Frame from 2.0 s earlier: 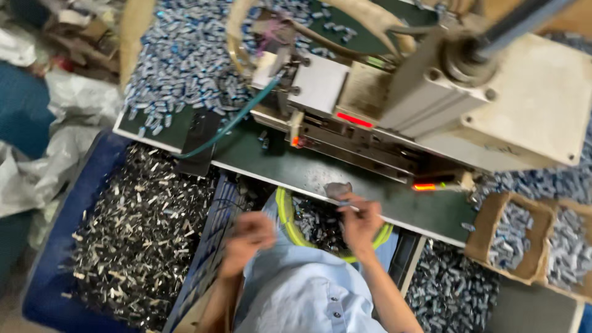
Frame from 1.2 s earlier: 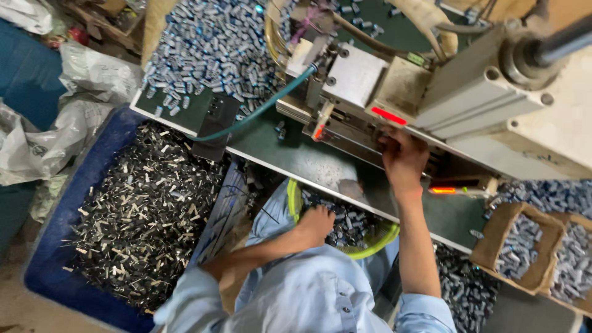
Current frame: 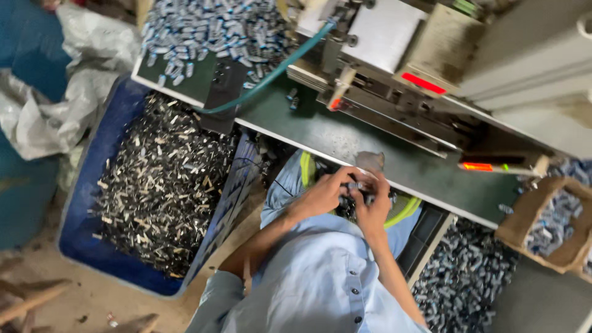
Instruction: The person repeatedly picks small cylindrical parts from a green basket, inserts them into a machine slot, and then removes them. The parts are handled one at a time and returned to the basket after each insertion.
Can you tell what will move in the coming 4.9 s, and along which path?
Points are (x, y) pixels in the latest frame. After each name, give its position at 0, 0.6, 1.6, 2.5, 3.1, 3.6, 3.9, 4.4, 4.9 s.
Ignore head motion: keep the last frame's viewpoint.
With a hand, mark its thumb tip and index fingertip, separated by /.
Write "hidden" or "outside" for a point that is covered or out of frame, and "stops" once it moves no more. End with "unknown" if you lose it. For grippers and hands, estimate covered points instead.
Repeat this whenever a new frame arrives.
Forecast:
small blue-grey cylindrical part: (353, 186) (363, 184) (422, 97) hidden hidden hidden hidden hidden hidden
small blue-grey cylindrical part: hidden hidden hidden (354, 185) (381, 169) (420, 100) hidden hidden hidden
heap of blue-grey parts: (208, 32) (208, 32) (208, 32) (208, 32) (208, 32) (208, 32) (208, 32) outside outside
left hand: (345, 190)/(359, 172) (354, 188)/(352, 181) (342, 179)/(342, 189) (355, 188)/(351, 183) (298, 184)/(309, 177) (173, 198)/(186, 190) (162, 92)/(121, 84) (205, 31)/(146, 20) outside
right hand: (354, 190)/(373, 173) (366, 187)/(374, 179) (431, 99)/(429, 94) (358, 186)/(363, 182) (378, 172)/(395, 171) (429, 107)/(428, 97) (428, 115)/(427, 109) (380, 190)/(381, 191) (355, 190)/(354, 188)

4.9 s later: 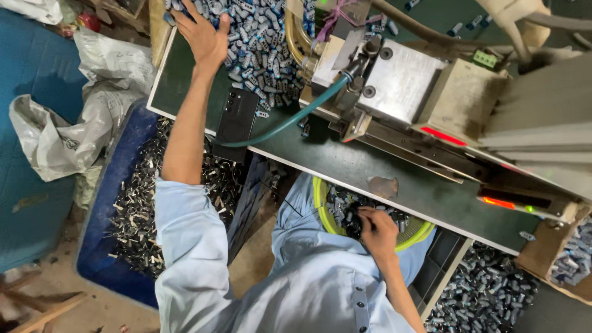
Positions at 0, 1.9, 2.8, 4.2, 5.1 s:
small blue-grey cylindrical part: hidden hidden (337, 203) (358, 223) (379, 238)
heap of blue-grey parts: (250, 42) hidden (243, 57) stops
right hand: (363, 215)/(362, 213) (351, 222)/(353, 216) (350, 225)/(351, 217) (350, 225)/(349, 218) (370, 235)/(383, 229)

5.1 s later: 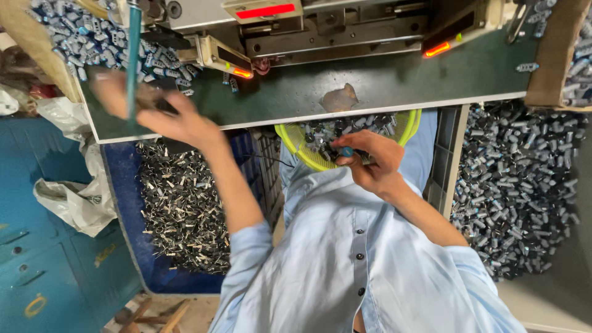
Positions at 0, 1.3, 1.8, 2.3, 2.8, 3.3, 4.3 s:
small blue-grey cylindrical part: (345, 152) (347, 172) (351, 172) (347, 176) (351, 174) (349, 176) (344, 165)
left hand: (177, 88)/(143, 83) (334, 179)/(324, 181) (345, 183)/(327, 189) (335, 187)/(313, 195) (339, 182)/(319, 194) (334, 183)/(314, 191) (247, 194)/(246, 181)
right hand: (337, 153)/(344, 140) (339, 173)/(346, 160) (343, 174)/(349, 161) (338, 177)/(348, 168) (342, 178)/(348, 167) (340, 179)/(348, 169) (344, 159)/(338, 156)

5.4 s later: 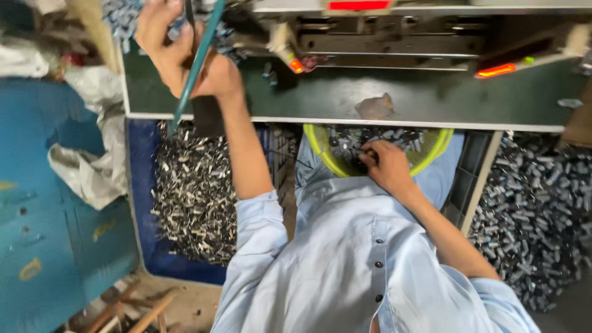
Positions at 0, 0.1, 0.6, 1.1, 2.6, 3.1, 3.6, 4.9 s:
small blue-grey cylindrical part: hidden hidden hidden hidden (398, 66) (384, 27) hidden hidden
small blue-grey cylindrical part: hidden hidden hidden hidden hidden hidden (370, 158) (398, 147)
left hand: (198, 28)/(194, 35) (206, 17)/(203, 18) (253, 39)/(201, 10) (356, 154)/(358, 148) (365, 164)/(360, 155) (375, 140)/(372, 128) (358, 156)/(356, 152) (357, 154)/(355, 152)
right hand: (360, 159)/(361, 150) (369, 162)/(371, 148) (371, 149)/(373, 143) (371, 158)/(373, 149) (411, 73)/(411, 63) (399, 44)/(389, 29) (368, 163)/(372, 143) (396, 145)/(405, 140)

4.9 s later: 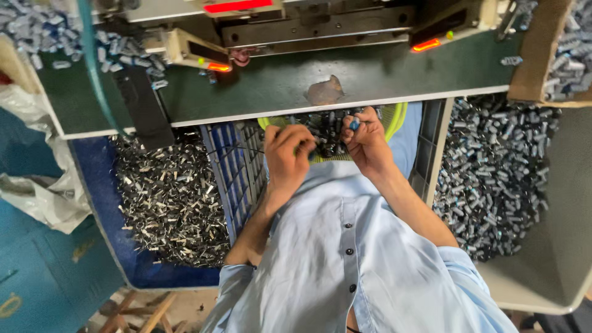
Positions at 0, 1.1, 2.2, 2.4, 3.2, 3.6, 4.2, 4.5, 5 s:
small blue-grey cylindrical part: (354, 125) (319, 1) hidden hidden hidden hidden hidden hidden hidden
small blue-grey cylindrical part: hidden hidden hidden hidden hidden hidden (333, 132) (332, 135) (345, 115)
left hand: (311, 141)/(309, 140) (305, 137)/(309, 146) (314, 135)/(311, 131) (316, 132)/(311, 128) (323, 136)/(318, 130) (338, 124)/(337, 116) (324, 129)/(325, 121) (326, 138)/(323, 132) (318, 143)/(315, 138)
right hand: (352, 124)/(360, 117) (334, 6)/outside (332, 129)/(341, 120) (329, 133)/(341, 125) unknown

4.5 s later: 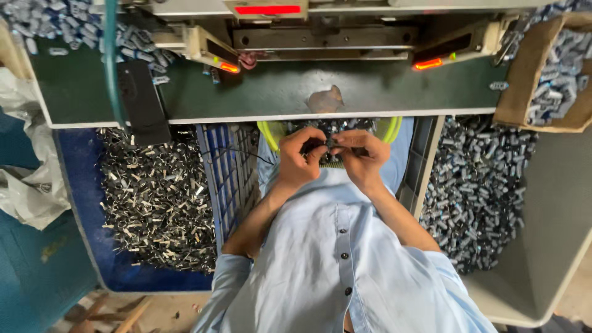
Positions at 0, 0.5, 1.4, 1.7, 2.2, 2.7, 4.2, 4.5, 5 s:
small blue-grey cylindrical part: (330, 143) (343, 125) (329, 12) hidden hidden hidden hidden hidden hidden
small blue-grey cylindrical part: hidden hidden hidden hidden (334, 132) (341, 114) hidden hidden hidden
small blue-grey cylindrical part: hidden hidden hidden hidden hidden hidden (340, 139) (345, 133) (349, 68)
left hand: (324, 146)/(321, 140) (317, 150)/(315, 145) (276, 143)/(299, 146) (277, 146)/(299, 144) (320, 139)/(318, 134) (266, 184)/(289, 173) (327, 141)/(330, 134) (322, 163)/(324, 153) (315, 96)/(307, 103)
right hand: (342, 140)/(345, 140) (341, 127)/(347, 114) (335, 12)/(329, 11) (335, 112)/(325, 99) (332, 138)/(340, 123) (339, 124)/(351, 106) (348, 138)/(352, 134) (348, 131)/(356, 130) (355, 76)/(366, 68)

